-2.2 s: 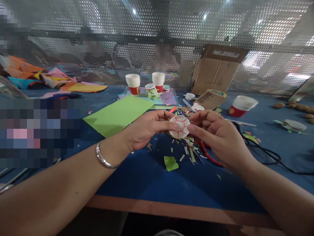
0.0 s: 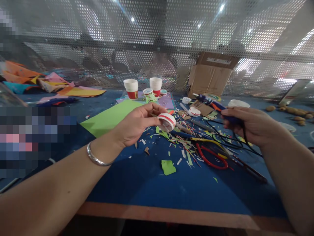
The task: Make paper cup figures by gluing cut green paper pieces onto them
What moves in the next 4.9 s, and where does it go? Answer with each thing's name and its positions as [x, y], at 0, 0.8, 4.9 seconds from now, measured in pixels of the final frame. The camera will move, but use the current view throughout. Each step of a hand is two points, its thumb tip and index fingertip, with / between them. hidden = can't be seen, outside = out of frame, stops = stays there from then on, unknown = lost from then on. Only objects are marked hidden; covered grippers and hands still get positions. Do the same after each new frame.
blue hot glue gun: [216, 107] [252, 84] hidden
left hand: [166, 122]/[166, 113] [163, 122]/[165, 108] [162, 118]/[159, 100]
right hand: [223, 109]/[226, 114] [254, 95]/[244, 99] unknown

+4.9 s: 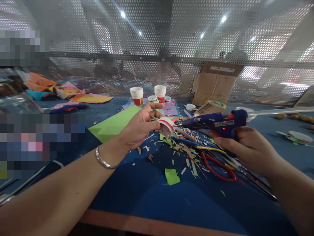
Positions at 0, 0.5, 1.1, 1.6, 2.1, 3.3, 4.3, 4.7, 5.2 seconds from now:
paper cup turtle figure: [166, 127] [166, 127] [168, 127] [168, 128] [167, 129] [167, 131] [167, 137] [170, 144] [170, 147]
blue hot glue gun: hidden hidden [216, 119] [213, 128] [208, 135] stops
left hand: [166, 126]/[163, 107] [165, 125]/[163, 109] [162, 126]/[167, 110] [162, 126]/[166, 110] [162, 126]/[166, 113] [162, 127]/[167, 117] [164, 132]/[170, 119] [170, 139]/[177, 124] [171, 141]/[178, 126]

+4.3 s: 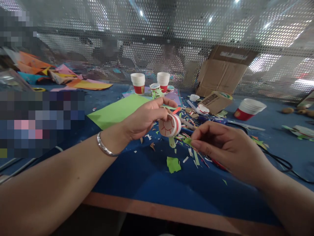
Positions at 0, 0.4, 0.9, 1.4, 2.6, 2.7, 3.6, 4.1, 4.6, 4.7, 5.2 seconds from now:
paper cup turtle figure: [170, 125] [173, 133] [173, 135] [174, 136] [169, 119] [169, 119] [170, 119] [167, 118] stops
left hand: [168, 119]/[174, 106] [174, 127]/[181, 112] [175, 129]/[183, 114] [176, 130]/[183, 114] [166, 112]/[168, 101] [166, 112]/[169, 102] [166, 114]/[170, 102] [164, 111]/[168, 101] [164, 112]/[168, 102] [164, 112]/[168, 102] [163, 109]/[167, 102]
right hand: [189, 141]/[194, 146] [187, 142]/[192, 145] [186, 141]/[189, 146] [184, 143]/[188, 145] [180, 166]/[176, 166] [179, 166]/[177, 167] [179, 166]/[179, 169] [181, 163]/[180, 166] [180, 161]/[179, 166] [179, 160]/[180, 165] [178, 158]/[178, 164]

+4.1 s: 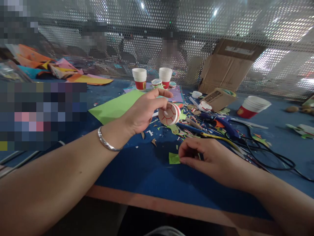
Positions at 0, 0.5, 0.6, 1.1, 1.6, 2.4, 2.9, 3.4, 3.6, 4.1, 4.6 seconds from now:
paper cup turtle figure: [169, 113] [169, 115] [170, 114] [167, 114] [167, 114] [168, 115] [167, 114] [168, 116] [167, 116] [167, 117] [170, 126]
left hand: [167, 107]/[171, 97] [167, 107]/[171, 97] [167, 107]/[171, 97] [166, 105]/[170, 97] [166, 105]/[170, 98] [167, 105]/[171, 97] [166, 104]/[171, 97] [169, 109]/[173, 98] [169, 109]/[173, 98] [169, 108]/[172, 98] [175, 119]/[183, 105]
right hand: [182, 159]/[182, 161] [182, 157]/[181, 161] [181, 156]/[181, 161] [180, 154]/[179, 160] [178, 155]/[183, 162] [179, 155]/[182, 164] [179, 155]/[181, 162] [180, 156]/[181, 160] [179, 157]/[177, 159] [177, 156]/[173, 158] [193, 141]/[194, 148]

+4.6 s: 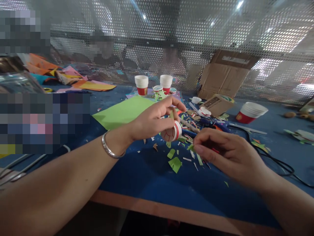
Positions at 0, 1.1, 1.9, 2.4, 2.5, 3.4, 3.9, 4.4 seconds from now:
paper cup turtle figure: [172, 131] [177, 150] [177, 148] [175, 145] [175, 141] [183, 128] [186, 125] [184, 122]
small green paper leg piece: [192, 147] [187, 152] [185, 149] [187, 141] [189, 137] hidden hidden hidden
left hand: [176, 125]/[184, 112] [183, 150]/[205, 131] [183, 151]/[201, 128] [184, 140]/[194, 122] [183, 134]/[191, 119] [184, 122]/[182, 105] [188, 118]/[180, 103] [185, 115]/[174, 106]
right hand: [194, 146]/[195, 153] [188, 152]/[194, 159] [186, 152]/[190, 156] [187, 146]/[189, 146] [188, 143]/[189, 141] [190, 136]/[190, 130] [195, 129]/[194, 120] [194, 129]/[196, 117]

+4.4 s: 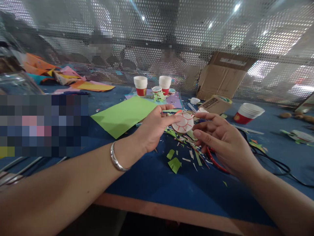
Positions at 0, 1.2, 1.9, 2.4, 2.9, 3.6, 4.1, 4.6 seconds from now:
paper cup turtle figure: [183, 123] [187, 126] [184, 118] [187, 121] [187, 121] [184, 118] [186, 119] [184, 113]
left hand: [184, 116]/[173, 106] [188, 124]/[179, 113] [184, 116]/[175, 112] [190, 118]/[176, 114] [192, 120]/[176, 112] [185, 118]/[180, 114] [187, 117]/[182, 116] [185, 117]/[178, 108]
right hand: [193, 130]/[195, 117] [195, 126]/[196, 118] [195, 130]/[200, 117] [192, 131]/[190, 122] [193, 132]/[191, 123] [197, 125]/[201, 114] [194, 127]/[199, 115] [200, 124]/[205, 109]

